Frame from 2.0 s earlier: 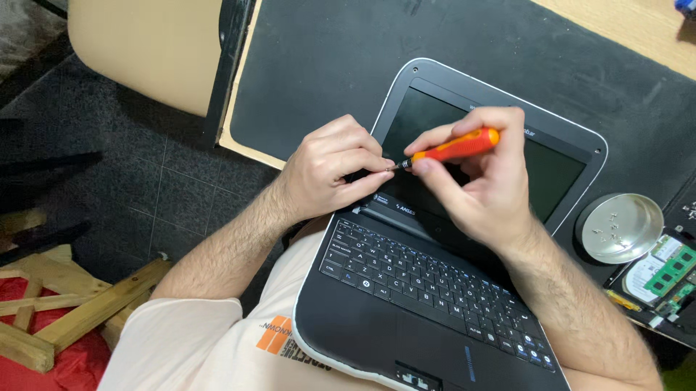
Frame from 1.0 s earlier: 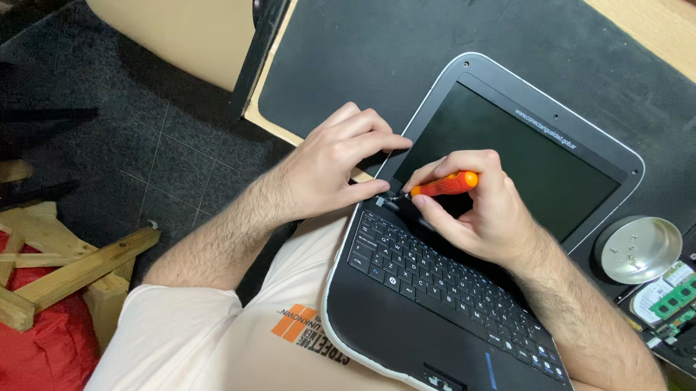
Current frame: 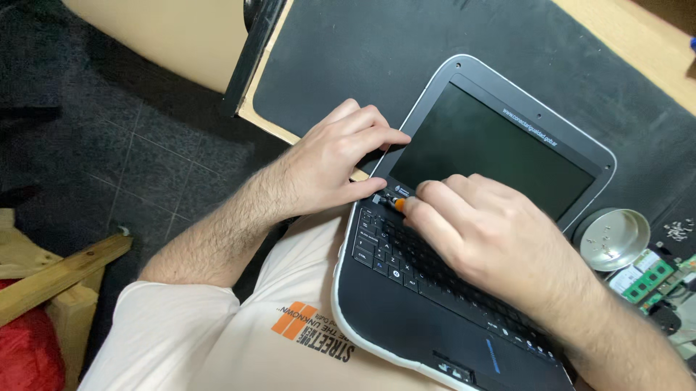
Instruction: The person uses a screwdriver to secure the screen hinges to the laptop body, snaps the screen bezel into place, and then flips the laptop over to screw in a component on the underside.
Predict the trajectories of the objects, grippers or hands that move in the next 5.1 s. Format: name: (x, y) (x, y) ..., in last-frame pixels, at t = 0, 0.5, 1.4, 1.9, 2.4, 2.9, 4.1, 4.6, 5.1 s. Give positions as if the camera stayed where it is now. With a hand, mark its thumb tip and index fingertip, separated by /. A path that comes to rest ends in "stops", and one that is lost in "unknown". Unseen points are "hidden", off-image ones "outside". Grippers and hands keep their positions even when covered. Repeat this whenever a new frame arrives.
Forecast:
orange and red screwdriver: (402, 204) (392, 202) (396, 202) (395, 206) (393, 203) (383, 200) hidden hidden (671, 305)
left hand: (383, 185)/(406, 141) (378, 181)/(400, 139) (378, 181)/(401, 137) (378, 182)/(399, 139) (379, 183)/(399, 141) (378, 182)/(401, 139) (379, 183)/(400, 140) (380, 183)/(401, 140) (430, 136)/(428, 121)
right hand: (416, 208)/(421, 210) (378, 221)/(434, 231) (383, 219)/(441, 232) (393, 225)/(437, 230) (397, 225)/(424, 218) (404, 209)/(416, 234) (384, 206)/(428, 228) (414, 205)/(420, 228) (651, 307)/(654, 290)

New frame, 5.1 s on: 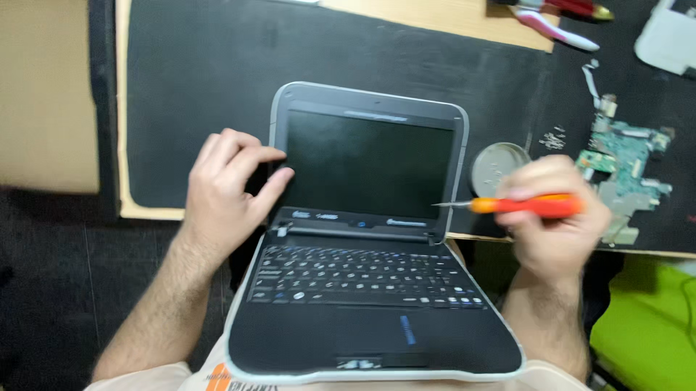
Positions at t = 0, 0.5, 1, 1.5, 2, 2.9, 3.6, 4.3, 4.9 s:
orange and red screwdriver: (522, 205) (549, 176) (544, 169) (550, 167) (544, 166) (541, 169) (587, 166) (568, 160) (557, 167)
left hand: (289, 165)/(278, 156) (413, 145)/(437, 114) (422, 141)/(436, 111) (425, 140)/(437, 111) (422, 142)/(436, 111) (434, 152)/(440, 114) (442, 161)/(451, 133) (435, 156)/(447, 133) (434, 154)/(449, 130)
right hand: (505, 216)/(511, 198) (529, 167)/(555, 164) (523, 160)/(550, 157) (529, 159)/(558, 155) (525, 159)/(556, 156) (527, 167)/(558, 154) (577, 157)/(601, 149) (546, 156)/(575, 154) (539, 160)/(562, 160)

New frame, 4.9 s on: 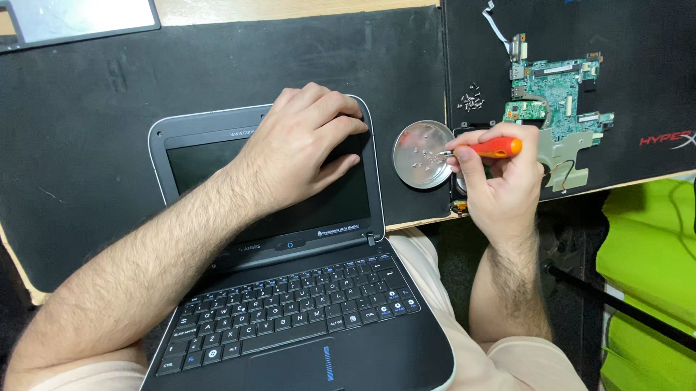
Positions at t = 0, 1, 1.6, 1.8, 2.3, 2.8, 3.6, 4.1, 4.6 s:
orange and red screwdriver: (484, 149) (489, 138) (494, 157) (490, 156) (498, 157) (495, 151) (423, 129) (417, 132) (421, 135)
left hand: (355, 157)/(361, 129) (359, 161)/(358, 135) (355, 156)/(356, 135) (356, 156)/(356, 133) (355, 156)/(355, 134) (357, 159)/(355, 133) (356, 136)/(355, 135) stops
right hand: (465, 145)/(487, 141) (477, 129)/(492, 127) (472, 149)/(493, 149) (469, 149)/(490, 148) (475, 149)/(500, 146) (475, 140)/(500, 140) (399, 120)/(428, 108) (387, 124)/(425, 113) (391, 129)/(428, 115)

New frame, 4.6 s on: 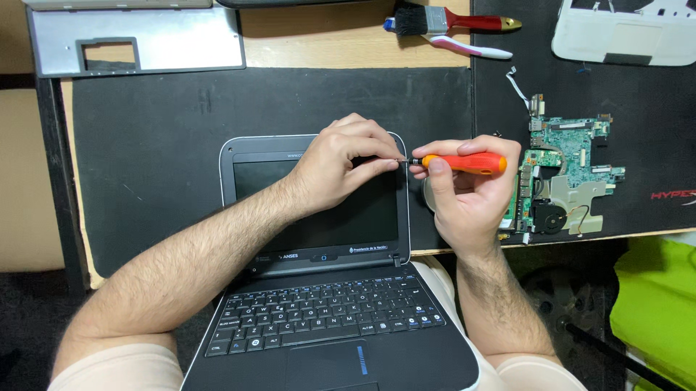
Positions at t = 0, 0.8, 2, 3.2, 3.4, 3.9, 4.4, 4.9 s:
orange and red screwdriver: (459, 163) (460, 165) (431, 132) (429, 125) (424, 127) (413, 130) stops
left hand: (399, 162)/(404, 162) (400, 161)/(407, 162) (379, 170)/(381, 153) stops
right hand: (434, 156)/(465, 147) (435, 159)/(465, 152) (413, 132)/(433, 123) (415, 137)/(425, 113) (414, 136)/(417, 121) (415, 136)/(411, 123) (413, 137)/(404, 120) (413, 139)/(403, 119)

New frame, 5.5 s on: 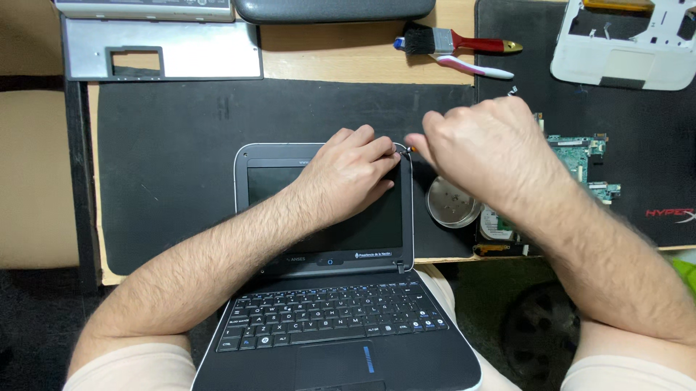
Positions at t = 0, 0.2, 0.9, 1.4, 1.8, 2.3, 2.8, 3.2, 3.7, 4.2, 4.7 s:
right hand: (423, 132)/(446, 139) (406, 138)/(449, 137) (410, 138)/(454, 141) (421, 128)/(448, 135) (422, 137)/(439, 132) (422, 135)/(443, 138) (418, 135)/(429, 132) (422, 136)/(433, 135) (418, 147)/(422, 135) (415, 139)/(423, 136) (411, 142)/(420, 143)

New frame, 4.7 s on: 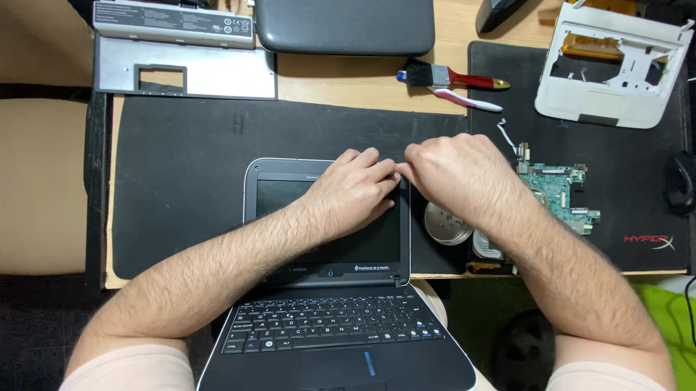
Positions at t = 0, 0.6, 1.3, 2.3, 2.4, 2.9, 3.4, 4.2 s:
orange and red screwdriver: hidden hidden (494, 185) (520, 238) (514, 237) (501, 235) (506, 236) (471, 271)
left hand: (387, 203)/(387, 186) (388, 202)/(385, 186) (391, 211)/(396, 174) (387, 211)/(403, 175) (387, 211)/(402, 176) (386, 212)/(402, 176) (386, 215)/(401, 176) (415, 260)/(422, 249)
right hand: (412, 164)/(420, 166) (418, 171)/(418, 162) (471, 194)/(482, 184) (508, 231)/(528, 231) (501, 229)/(521, 229) (488, 226)/(507, 228) (492, 227)/(513, 226) (458, 266)/(484, 265)

